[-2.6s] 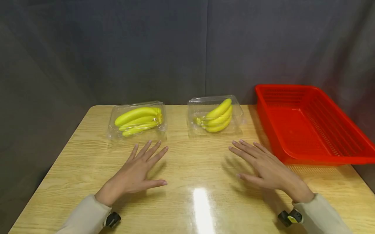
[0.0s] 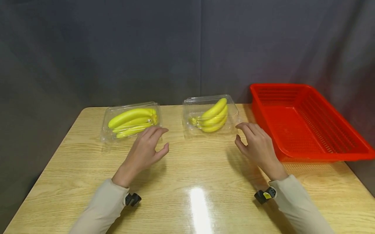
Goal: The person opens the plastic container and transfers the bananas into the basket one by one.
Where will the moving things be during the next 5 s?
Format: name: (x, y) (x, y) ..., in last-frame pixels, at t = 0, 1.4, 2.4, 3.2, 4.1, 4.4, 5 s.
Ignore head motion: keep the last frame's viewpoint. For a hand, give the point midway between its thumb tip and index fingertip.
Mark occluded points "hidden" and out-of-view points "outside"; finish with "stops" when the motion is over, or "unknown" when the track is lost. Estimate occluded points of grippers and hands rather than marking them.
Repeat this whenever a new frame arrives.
left hand: (170, 136) (182, 133) (191, 128) stops

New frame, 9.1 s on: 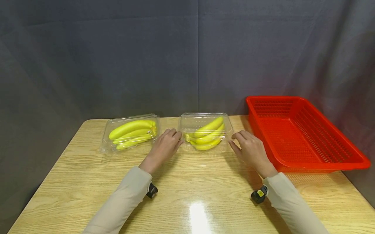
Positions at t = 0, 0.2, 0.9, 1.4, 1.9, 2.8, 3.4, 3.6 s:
left hand: (182, 139) (182, 139) (182, 137) (181, 134) (180, 133) (178, 126) (178, 122) (178, 121)
right hand: (230, 139) (230, 139) (229, 137) (229, 134) (229, 131) (229, 125) (228, 121) (228, 119)

